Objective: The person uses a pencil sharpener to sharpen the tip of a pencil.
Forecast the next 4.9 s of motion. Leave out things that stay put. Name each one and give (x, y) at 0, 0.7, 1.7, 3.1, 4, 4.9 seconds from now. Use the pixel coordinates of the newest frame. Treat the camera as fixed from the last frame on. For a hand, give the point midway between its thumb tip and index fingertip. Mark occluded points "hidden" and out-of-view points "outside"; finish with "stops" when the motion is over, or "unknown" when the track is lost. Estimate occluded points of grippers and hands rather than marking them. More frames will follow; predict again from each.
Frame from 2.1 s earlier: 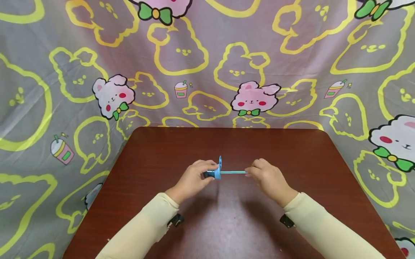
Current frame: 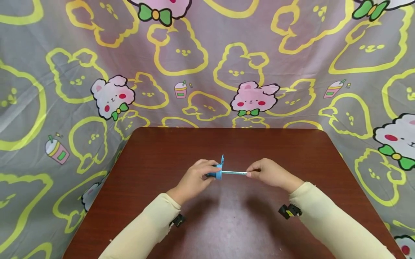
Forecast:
blue pencil: (243, 173) (239, 163) (242, 171) (242, 177) (242, 175) (241, 169)
left hand: (219, 175) (214, 167) (217, 173) (217, 176) (218, 175) (215, 170)
right hand: (246, 176) (244, 163) (243, 173) (245, 181) (244, 176) (246, 168)

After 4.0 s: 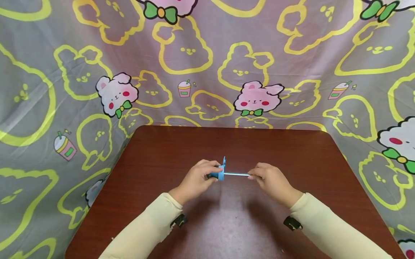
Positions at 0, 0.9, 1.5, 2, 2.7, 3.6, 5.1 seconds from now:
blue pencil: (245, 175) (244, 169) (245, 177) (245, 165) (245, 166) (244, 164) (245, 171)
right hand: (247, 176) (250, 168) (248, 181) (249, 166) (251, 166) (249, 163) (248, 172)

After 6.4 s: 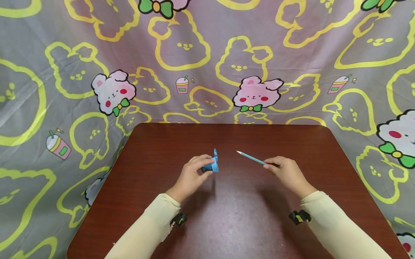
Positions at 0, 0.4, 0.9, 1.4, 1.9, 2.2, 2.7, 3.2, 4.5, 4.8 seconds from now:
blue pencil: (261, 162) (267, 160) (272, 159) (281, 162) (290, 164) (292, 164) (293, 167) (294, 169) stops
right hand: (264, 165) (270, 163) (276, 163) (283, 166) (288, 167) (290, 168) (291, 170) (293, 173) (292, 171) (291, 168)

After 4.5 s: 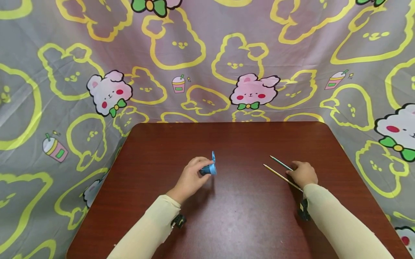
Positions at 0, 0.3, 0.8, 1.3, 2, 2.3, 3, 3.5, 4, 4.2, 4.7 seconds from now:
yellow pencil: (283, 178) (283, 178) (283, 178) (283, 178) (284, 178) (284, 178) (284, 176) (284, 170) (282, 164) (278, 162) (271, 158)
right hand: (290, 168) (289, 165) (285, 170) (283, 176) (286, 180) (286, 182) (286, 177) (286, 171) (284, 165) (280, 164) (274, 160)

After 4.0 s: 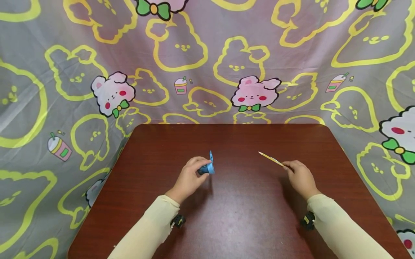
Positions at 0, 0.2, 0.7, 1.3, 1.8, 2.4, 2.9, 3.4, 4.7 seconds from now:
yellow pencil: (282, 165) (278, 163) (272, 159) (262, 156) (255, 159) (247, 162) (241, 164) (240, 165) (241, 169)
left hand: (209, 168) (209, 168) (209, 167) (210, 164) (211, 165) (213, 165) (216, 167) (217, 169) (217, 172)
right hand: (284, 166) (280, 165) (274, 161) (266, 158) (259, 160) (251, 163) (248, 164) (244, 165) (242, 169)

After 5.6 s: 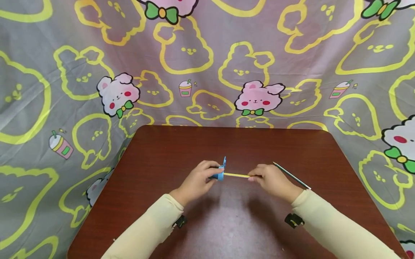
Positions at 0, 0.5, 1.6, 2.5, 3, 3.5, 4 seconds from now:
right hand: (248, 180) (245, 173) (249, 181) (249, 171) (248, 180) (244, 172) (249, 171)

